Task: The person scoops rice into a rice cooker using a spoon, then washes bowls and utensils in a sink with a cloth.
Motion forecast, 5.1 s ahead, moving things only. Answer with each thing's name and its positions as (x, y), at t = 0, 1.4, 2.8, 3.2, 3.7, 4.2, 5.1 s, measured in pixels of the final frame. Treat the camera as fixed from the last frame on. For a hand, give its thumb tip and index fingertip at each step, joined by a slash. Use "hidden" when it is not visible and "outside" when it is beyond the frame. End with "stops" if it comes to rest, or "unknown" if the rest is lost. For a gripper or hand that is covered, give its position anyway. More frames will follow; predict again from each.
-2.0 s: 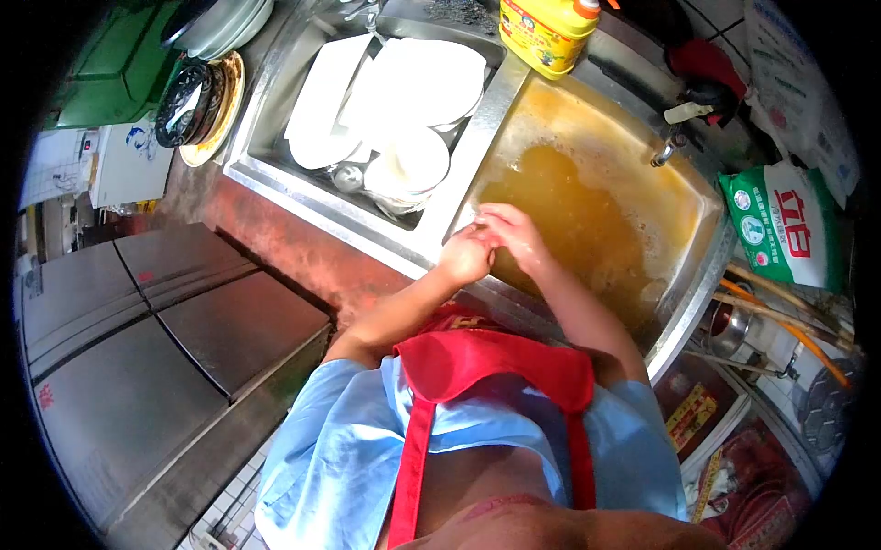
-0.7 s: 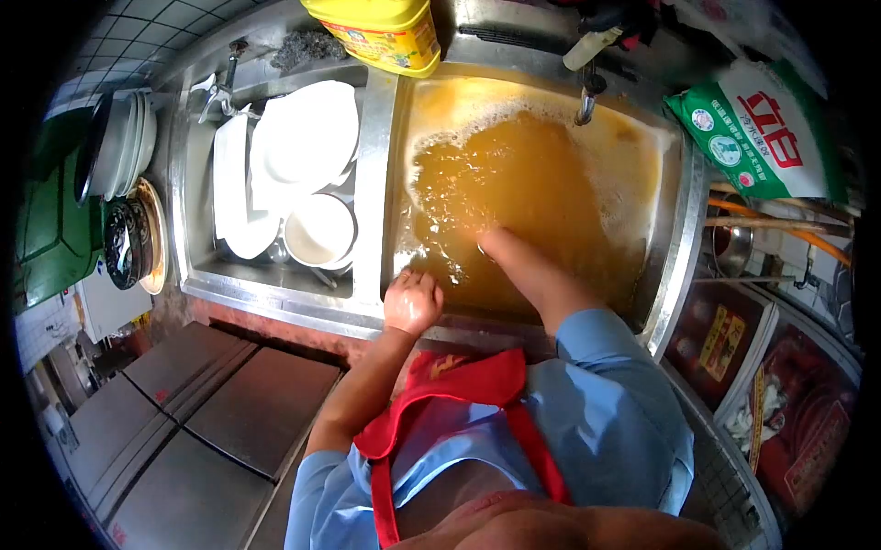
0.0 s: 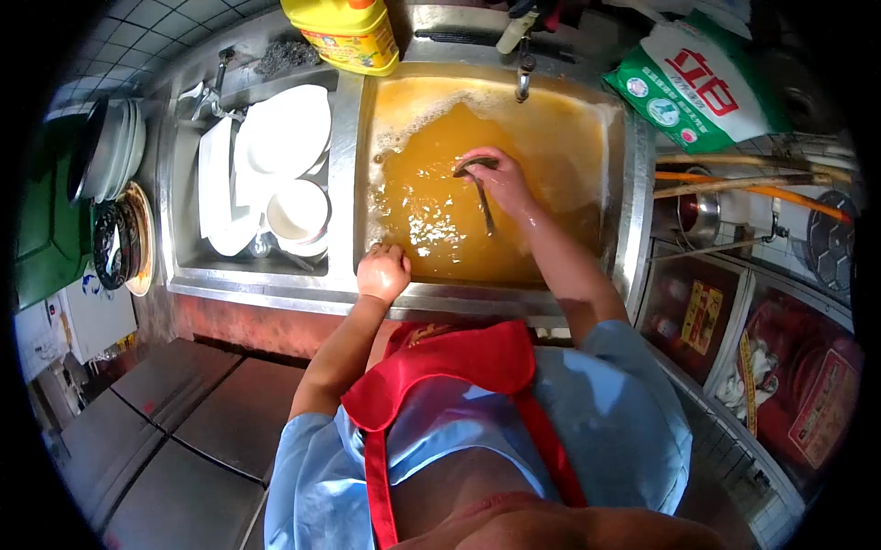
metal ladle: (480, 192) (479, 171) (248, 250) (271, 253) (296, 257) stops
left hand: (402, 256)/(398, 257) (461, 229)/(461, 225) (270, 270)/(281, 272) (280, 255)/(294, 255) (352, 272)/(343, 256) (355, 271)/(349, 257) (440, 223)/(436, 221)
right hand: (470, 166)/(467, 158) (490, 158)/(474, 159) (549, 205)/(549, 205) (568, 195)/(571, 189) (560, 127)/(560, 132) (545, 139)/(544, 144) (531, 207)/(532, 186)

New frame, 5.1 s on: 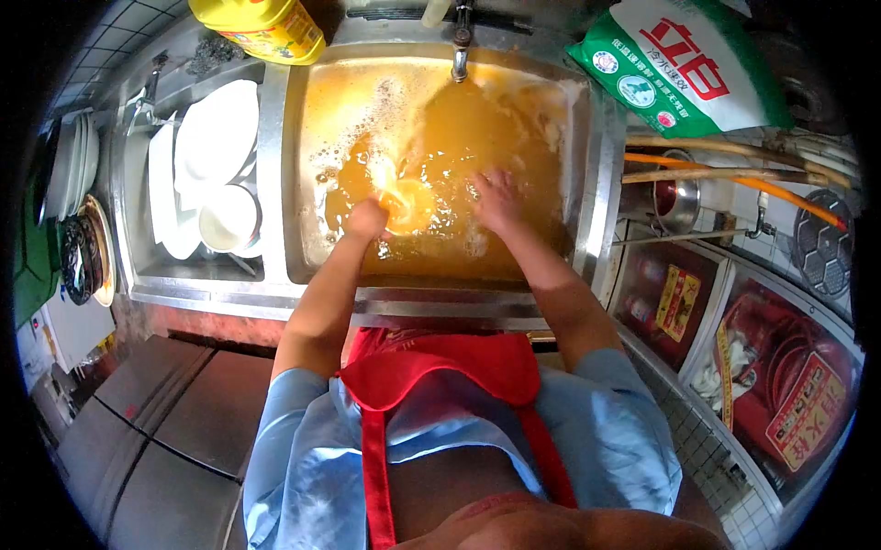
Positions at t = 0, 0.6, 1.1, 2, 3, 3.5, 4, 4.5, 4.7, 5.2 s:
small white bowl: (405, 206) (391, 192) (410, 186) (444, 174) (433, 180) (428, 183) (426, 202) (384, 219) (375, 225) (407, 229)
beige dishcloth: hidden (482, 213) (449, 230) (438, 198) (394, 200) (424, 213) (426, 218) (428, 224) (429, 226) (431, 186)
left hand: (382, 216)/(379, 213) (372, 207)/(366, 168) (388, 206)/(385, 164) (419, 188)/(403, 156) (430, 212)/(453, 191) (417, 188)/(421, 203) (409, 205)/(399, 171) (368, 207)/(370, 187) (358, 214)/(362, 195) (389, 215)/(397, 193)
right hand: (478, 197)/(480, 174) (478, 215)/(483, 189) (461, 239)/(452, 216) (440, 185)/(435, 179) (434, 205)/(441, 199) (432, 198)/(426, 199) (443, 183)/(433, 163) (414, 246)/(407, 233) (437, 226)/(429, 205) (427, 190)/(432, 174)

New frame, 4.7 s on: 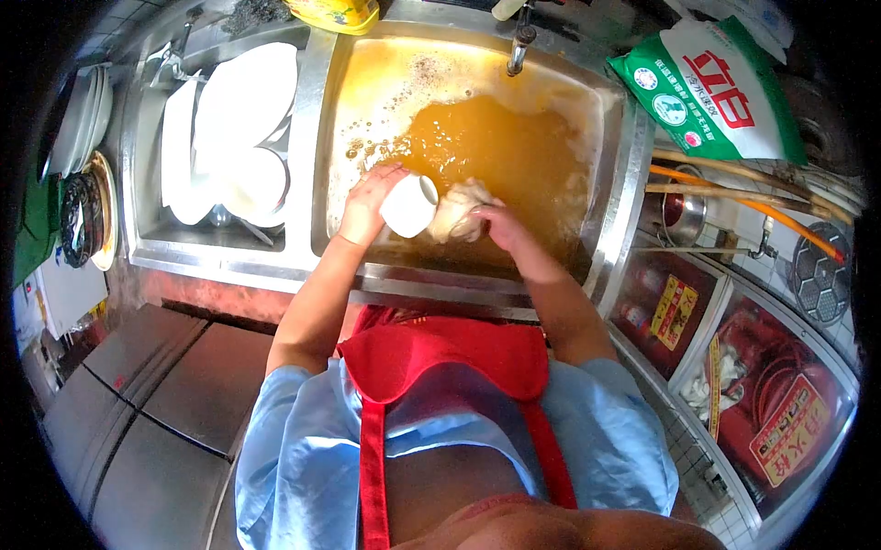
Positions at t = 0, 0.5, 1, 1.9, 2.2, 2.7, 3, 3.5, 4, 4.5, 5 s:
small white bowl: (409, 205) (442, 212) (450, 218) (242, 195) (253, 186) stops
small white bowl: hidden hidden hidden hidden hidden (418, 189) (404, 183) (419, 173) (441, 174) (460, 175) (437, 184)
beige dishcloth: (461, 212) (465, 173) (468, 174) hidden hidden hidden hidden hidden (438, 199) (451, 199) (434, 207)
left hand: (397, 191)/(405, 173) (428, 195)/(441, 175) (435, 199)/(449, 181) (224, 222)/(214, 203) (230, 206)/(209, 187) (330, 195)/(318, 153) (377, 193)/(378, 155) (392, 187)/(403, 149) (432, 201)/(438, 182) (448, 182)/(441, 157) (430, 192)/(424, 180)
right hand: (470, 212)/(461, 191) (462, 176)/(467, 161) (476, 169)/(470, 158) (445, 184)/(451, 180) (439, 194)/(443, 191) (433, 190)/(430, 185) (415, 204)/(416, 188) (455, 241)/(444, 228) (454, 200)/(433, 170) (463, 177)/(467, 175) (449, 193)/(453, 180)

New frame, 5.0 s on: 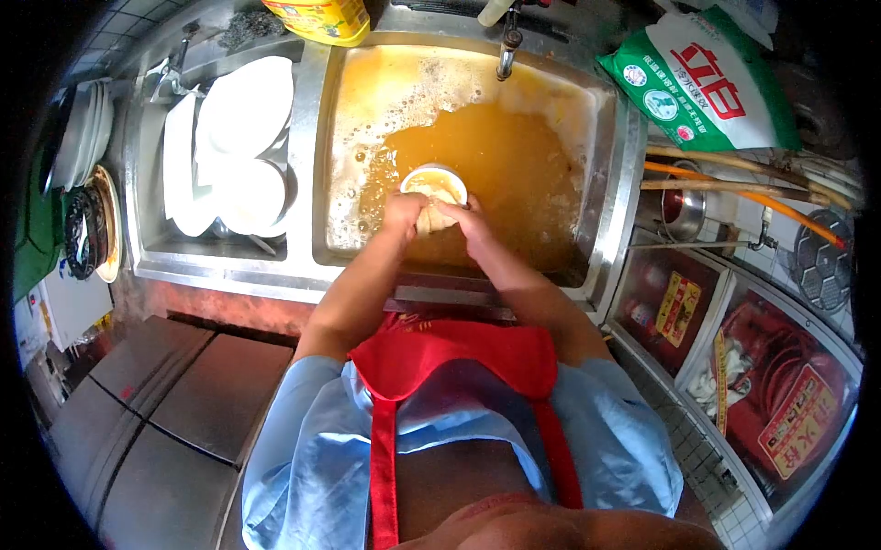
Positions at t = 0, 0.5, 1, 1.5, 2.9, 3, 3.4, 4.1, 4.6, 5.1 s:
small white bowl: (434, 190) (445, 212) (443, 187) (450, 187) (421, 174) (429, 186) (449, 209) (350, 200) (250, 201) (247, 197)
beige dishcloth: (432, 212) (437, 232) (445, 201) (452, 200) (480, 229) (482, 226) (481, 204) hidden hidden hidden
left hand: (428, 197)/(421, 187) (442, 198)/(457, 178) (435, 189)/(430, 194) (437, 181)/(435, 170) (413, 194)/(418, 192) (422, 205)/(432, 206) (438, 222)/(443, 230) (309, 212)/(300, 185) (223, 217)/(212, 207) (231, 206)/(211, 199)
right hand: (446, 198)/(450, 185) (447, 218)/(441, 191) (454, 206)/(454, 186) (466, 193)/(464, 181) (484, 202)/(478, 200) (499, 191)/(486, 191) (485, 172)/(485, 168) (504, 179)/(508, 182) (476, 106)/(483, 110) (394, 101)/(402, 102)

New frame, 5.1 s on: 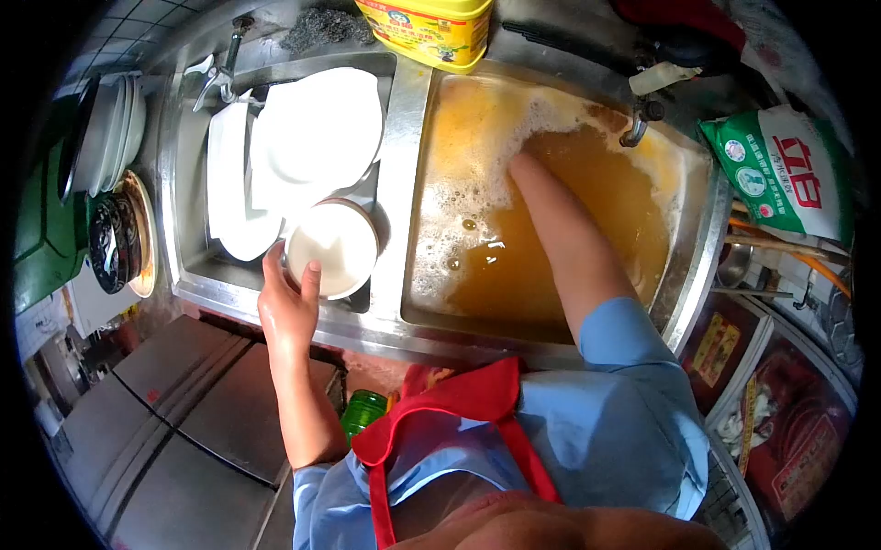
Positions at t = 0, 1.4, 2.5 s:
beige dishcloth: hidden (666, 274) (677, 311)
left hand: (314, 263)/(283, 248) (440, 291)/(444, 261) (533, 295)/(521, 288)
right hand: (484, 135)/(490, 135) (494, 219)/(494, 212) (610, 298)/(609, 286)

